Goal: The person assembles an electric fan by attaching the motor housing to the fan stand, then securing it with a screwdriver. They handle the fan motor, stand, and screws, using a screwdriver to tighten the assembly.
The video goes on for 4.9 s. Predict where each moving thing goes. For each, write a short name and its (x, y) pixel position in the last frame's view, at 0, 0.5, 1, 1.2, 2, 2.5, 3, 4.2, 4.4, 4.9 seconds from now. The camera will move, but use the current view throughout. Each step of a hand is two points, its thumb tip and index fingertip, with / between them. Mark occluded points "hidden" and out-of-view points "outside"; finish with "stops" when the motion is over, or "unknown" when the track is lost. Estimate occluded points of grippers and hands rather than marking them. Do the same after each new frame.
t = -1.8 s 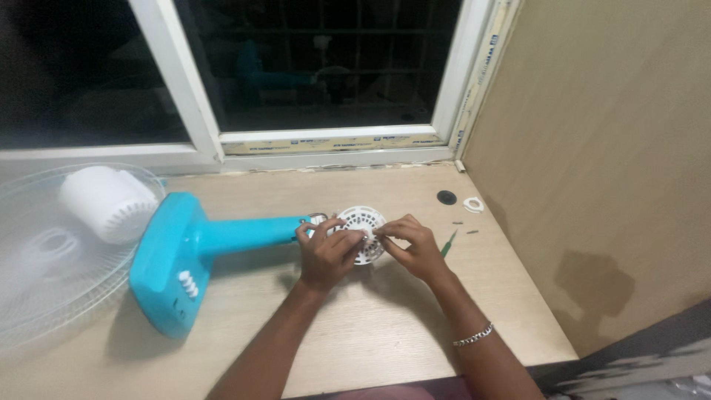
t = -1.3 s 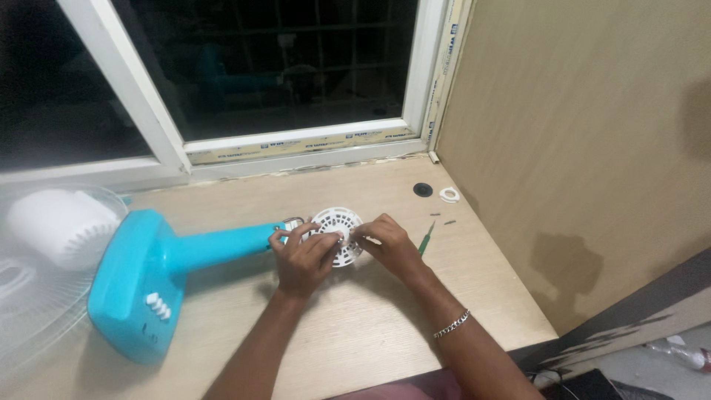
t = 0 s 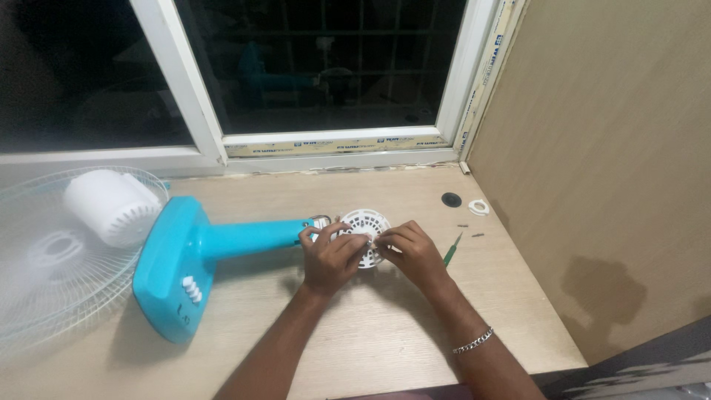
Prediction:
right hand: (376, 249)/(379, 241) (379, 246)/(381, 239) (379, 245)/(380, 238) (379, 245)/(381, 239) (382, 246)/(386, 240) (380, 246)/(383, 242) (376, 247)/(381, 242) (376, 245)/(379, 235) (376, 244)/(385, 238) (466, 213)/(457, 215)

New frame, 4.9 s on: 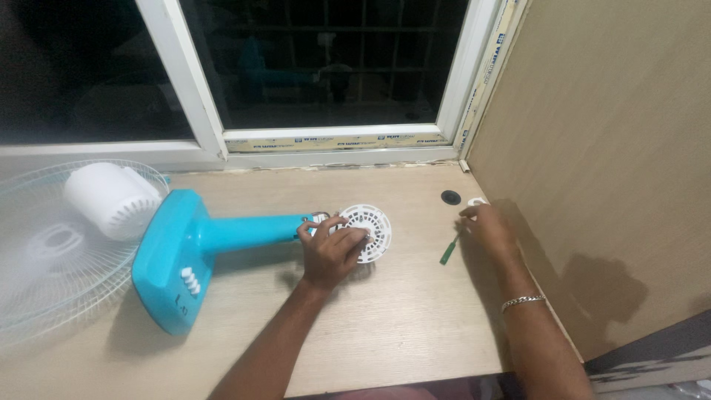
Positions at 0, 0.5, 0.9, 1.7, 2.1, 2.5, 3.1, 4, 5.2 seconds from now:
right hand: (467, 211)/(458, 213) (461, 225)/(462, 222) (458, 219)/(457, 216) (379, 256)/(375, 247) (375, 255)/(371, 248) (372, 258)/(370, 248) (368, 260)/(370, 249) (360, 380)/(342, 354) (422, 288)/(419, 287)

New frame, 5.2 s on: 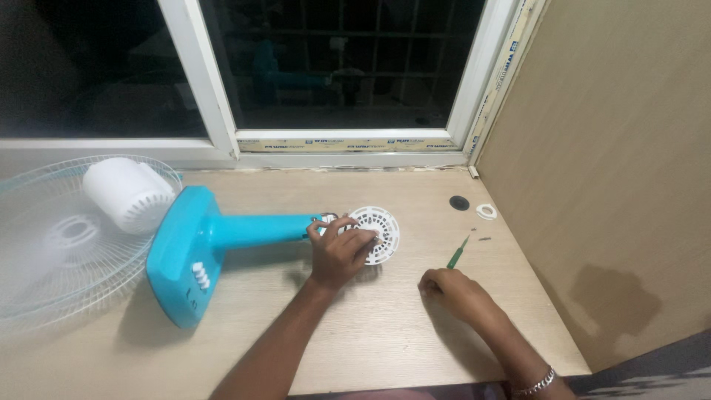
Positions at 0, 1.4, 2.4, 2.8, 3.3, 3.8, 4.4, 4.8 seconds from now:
right hand: (427, 291)/(425, 290) (374, 253)/(375, 245) (374, 257)/(377, 249) (373, 256)/(376, 249) (373, 260)/(378, 250) (372, 254)/(376, 239) stops

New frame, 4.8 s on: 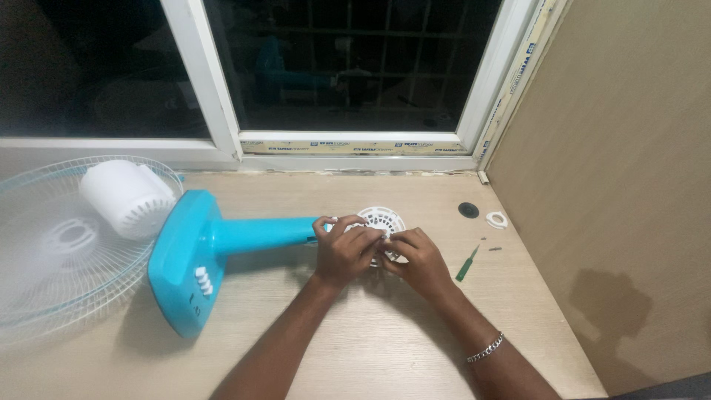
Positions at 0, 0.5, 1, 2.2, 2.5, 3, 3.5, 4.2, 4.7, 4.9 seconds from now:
green-handled screwdriver: (465, 266) (465, 266) (465, 266) (466, 255) (442, 203) (400, 217) (394, 219) stops
right hand: (382, 258)/(383, 245) (381, 257)/(386, 243) (382, 259)/(381, 247) (467, 249)/(462, 254) (441, 204)/(447, 197) (400, 221)/(408, 207) (392, 225)/(386, 214) (390, 227)/(383, 218) stops

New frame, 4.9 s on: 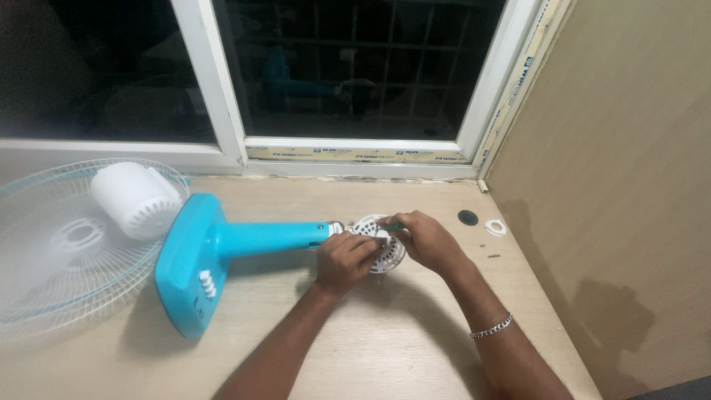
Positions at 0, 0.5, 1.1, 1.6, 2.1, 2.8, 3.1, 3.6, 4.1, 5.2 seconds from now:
right hand: (390, 234)/(385, 227) (386, 232)/(377, 217) (376, 235)/(373, 230) (373, 244)/(370, 232) (387, 231)/(377, 221) (384, 236)/(380, 225) (384, 233)/(378, 221) (379, 236)/(377, 229) (379, 239)/(375, 234) (377, 238)/(370, 226)

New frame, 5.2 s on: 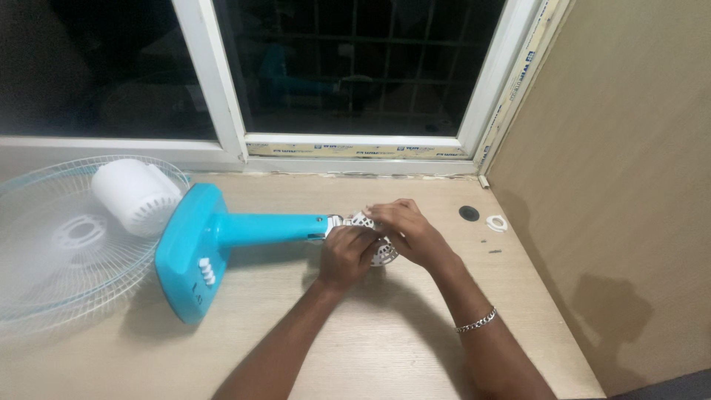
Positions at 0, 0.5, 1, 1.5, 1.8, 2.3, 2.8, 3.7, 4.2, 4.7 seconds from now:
green-handled screwdriver: hidden hidden hidden (427, 211) (417, 225) (417, 229) (415, 230) hidden hidden hidden
right hand: (378, 230)/(371, 218) (374, 231)/(369, 219) (375, 228)/(374, 215) (424, 214)/(427, 202) (418, 226)/(417, 217) (414, 228)/(415, 218) (408, 233)/(413, 220) (398, 239)/(391, 224) (394, 241)/(392, 226) (391, 237)/(388, 225)

